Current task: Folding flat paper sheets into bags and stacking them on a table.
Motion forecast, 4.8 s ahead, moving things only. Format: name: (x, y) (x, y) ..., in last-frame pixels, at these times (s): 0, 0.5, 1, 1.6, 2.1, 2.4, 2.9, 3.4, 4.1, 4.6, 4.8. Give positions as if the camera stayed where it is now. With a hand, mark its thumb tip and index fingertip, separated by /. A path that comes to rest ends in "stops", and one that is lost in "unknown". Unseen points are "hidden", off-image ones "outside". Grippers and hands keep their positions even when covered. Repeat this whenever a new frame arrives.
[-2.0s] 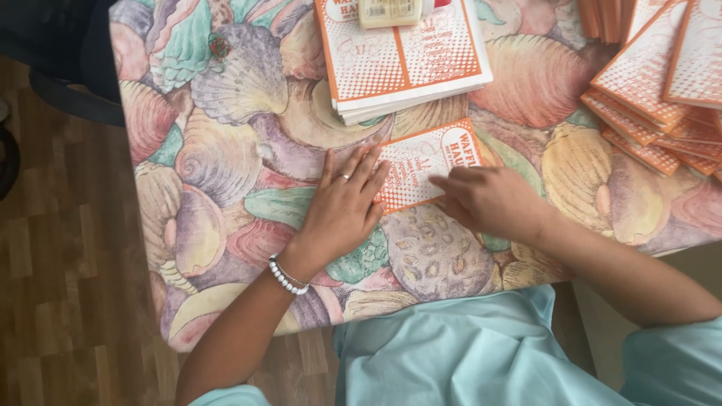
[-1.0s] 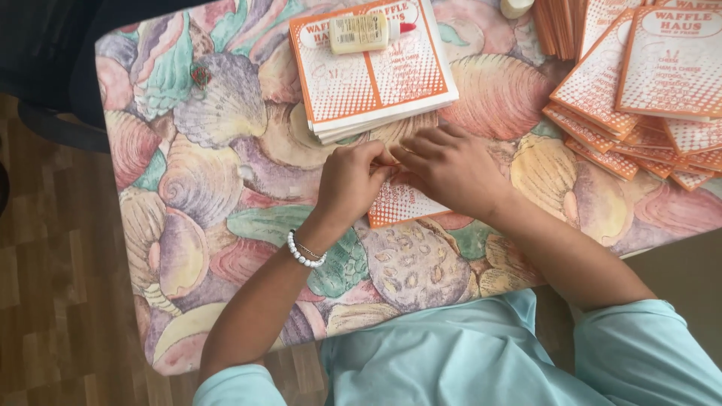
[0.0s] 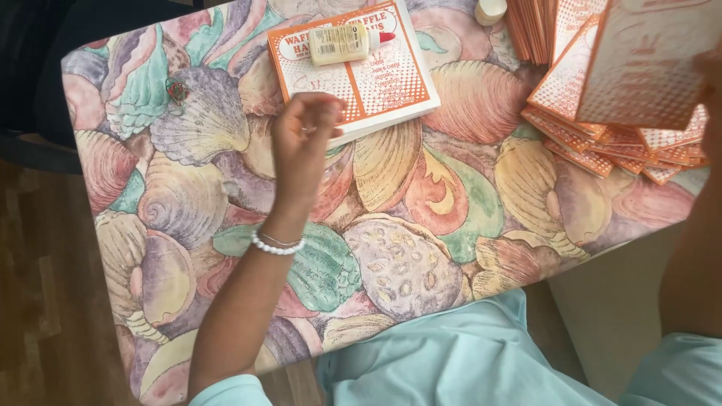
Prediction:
folded orange and white Waffle Haus paper bag: (649, 59) (431, 144) (433, 144) (460, 114) (666, 61) (640, 63) stops
left hand: (339, 105)/(337, 104) (409, 145)/(403, 117) (391, 135)/(391, 134) (368, 122)/(354, 97) (318, 140)/(314, 127) (313, 130)/(311, 127) (309, 122)/(273, 94) (310, 120)/(303, 111) (302, 115)/(297, 116) stops
right hand: (698, 64)/(697, 52) (450, 138)/(441, 130) (450, 131)/(446, 118) (544, 118)/(539, 109) (594, 58)/(627, 29) (339, 135)/(336, 124) (340, 108)/(342, 102) (334, 123)/(330, 118) (336, 114)/(338, 108) (335, 121)/(336, 115) (335, 124)/(335, 117)

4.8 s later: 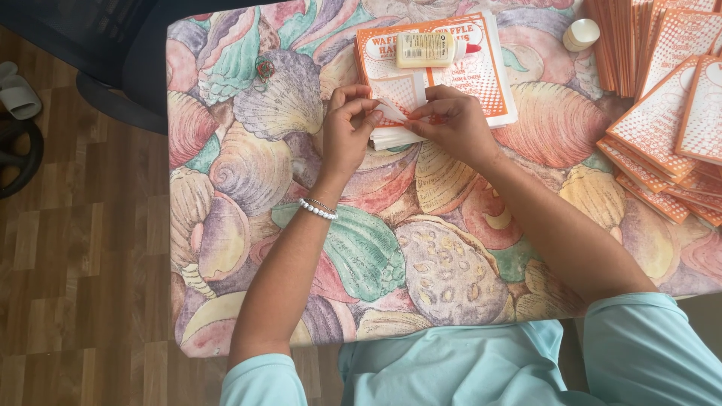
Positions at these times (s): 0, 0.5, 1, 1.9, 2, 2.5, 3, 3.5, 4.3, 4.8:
two-panel Waffle Haus printed paper sheet: (430, 74) (430, 73) (428, 79) outside outside (417, 130) (428, 136) (422, 133) (426, 131) (420, 141)
small glue bottle with red tip: (431, 50) (431, 50) (425, 48) (416, 49) (413, 55) stops
left hand: (383, 114)/(382, 108) (375, 124)/(383, 100) (375, 108)/(389, 100) outside outside (337, 118)/(343, 129) (357, 135)/(368, 139) (346, 143)/(357, 138) (353, 145)/(363, 136) (355, 146)/(360, 160)
right hand: (412, 125)/(413, 118) (410, 118)/(412, 113) (421, 70)/(429, 24) (418, 81)/(411, 39) (433, 67)/(449, 50) (455, 127)/(468, 107) (460, 149)/(471, 132) (464, 145)/(478, 126) (463, 149)/(475, 133) (423, 125)/(444, 85)

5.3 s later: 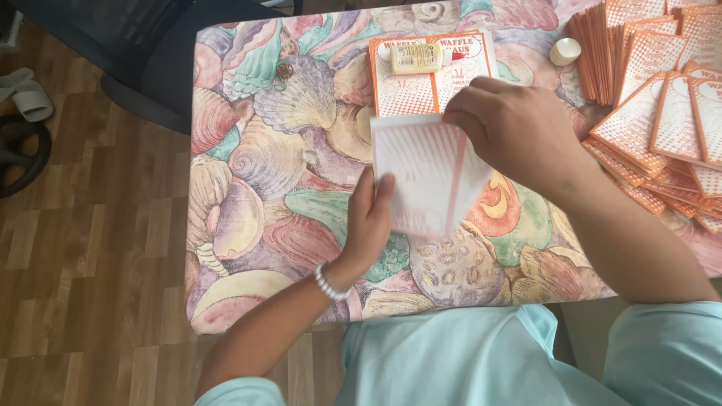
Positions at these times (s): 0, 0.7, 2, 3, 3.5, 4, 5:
two-panel Waffle Haus printed paper sheet: (456, 171) (446, 211) stops
left hand: (390, 176)/(389, 197) (390, 168)/(395, 165) (391, 161)/(399, 161) (395, 168)/(396, 171) (394, 171)/(400, 172) (391, 174)/(409, 166) (407, 187)/(422, 167)
right hand: (452, 110)/(456, 120) (432, 163)/(429, 160) (448, 163)/(439, 165) (443, 172)/(431, 168) (443, 171)/(424, 168) (442, 173)/(428, 171) (455, 174)/(456, 174)

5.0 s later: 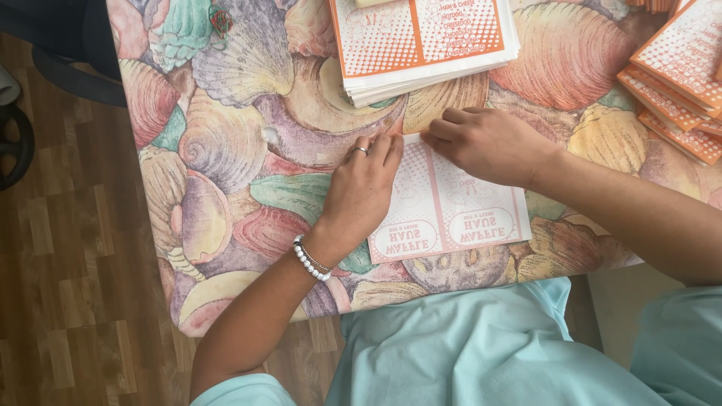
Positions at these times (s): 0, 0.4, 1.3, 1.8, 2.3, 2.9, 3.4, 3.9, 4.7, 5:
two-panel Waffle Haus printed paper sheet: (437, 192) (438, 192) (437, 193) (439, 191) (438, 192) (438, 195) (438, 193) (438, 198) (441, 196) (500, 123)
left hand: (384, 167)/(401, 138) (390, 165)/(414, 135) (408, 162)/(424, 130) (413, 163)/(443, 129) (412, 159)/(441, 130) (382, 168)/(405, 146) (372, 169)/(393, 143) (373, 170)/(399, 143) (451, 163)/(453, 140) (443, 131)/(439, 115)
right hand: (442, 144)/(444, 142) (468, 144)/(458, 137) (493, 140)/(492, 136) (492, 136)/(479, 131) (509, 136)/(502, 129) (495, 138)/(494, 140) (427, 146)/(425, 148) (415, 152)/(414, 156) (551, 93)/(532, 83) (595, 62)/(576, 57)

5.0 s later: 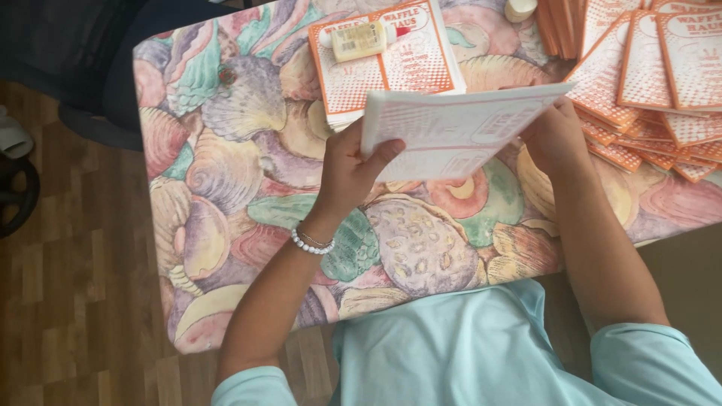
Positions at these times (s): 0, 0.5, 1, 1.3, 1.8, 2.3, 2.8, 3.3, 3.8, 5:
two-panel Waffle Haus printed paper sheet: (451, 141) (423, 136) (416, 172) (423, 209) (415, 214) stops
left hand: (401, 143)/(398, 132) (377, 148)/(377, 134) (382, 169)/(386, 170) (341, 172)/(342, 163) (366, 194)/(356, 168) (367, 197)/(355, 164) (366, 194)/(356, 162) (366, 192)/(355, 164) (368, 196)/(355, 162) (369, 192)/(380, 157)
right hand: (521, 95)/(507, 92) (419, 128)/(433, 81) (349, 111)/(351, 117) (366, 141)/(361, 134) (365, 159)/(359, 151) (366, 158)/(362, 153) (386, 172)/(385, 168) (383, 173)/(384, 170) (379, 169)/(373, 167) (444, 165)/(428, 159)

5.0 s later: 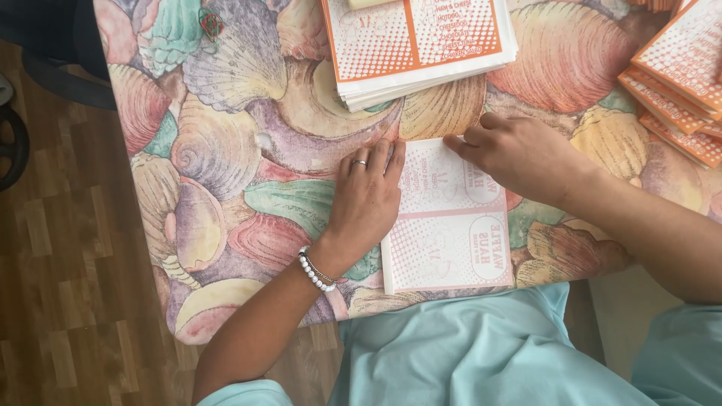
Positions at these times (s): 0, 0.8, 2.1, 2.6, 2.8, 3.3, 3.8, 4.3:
two-panel Waffle Haus printed paper sheet: (444, 212) (449, 211) (446, 213) (443, 214) (445, 215) (446, 213) (472, 145) (468, 132)
left hand: (385, 183)/(401, 142) (393, 177)/(420, 140) (398, 174)/(415, 148) (393, 167)/(408, 148) (393, 166)/(406, 149) (413, 165)/(403, 152) (413, 148)/(407, 114) (400, 136)/(405, 127)
right hand: (478, 152)/(459, 143) (485, 151)/(451, 142) (437, 159)/(434, 158) (460, 157)/(460, 161) (434, 156)/(434, 160) (489, 138)/(484, 111) (510, 126)/(514, 98) (516, 142)/(519, 91)

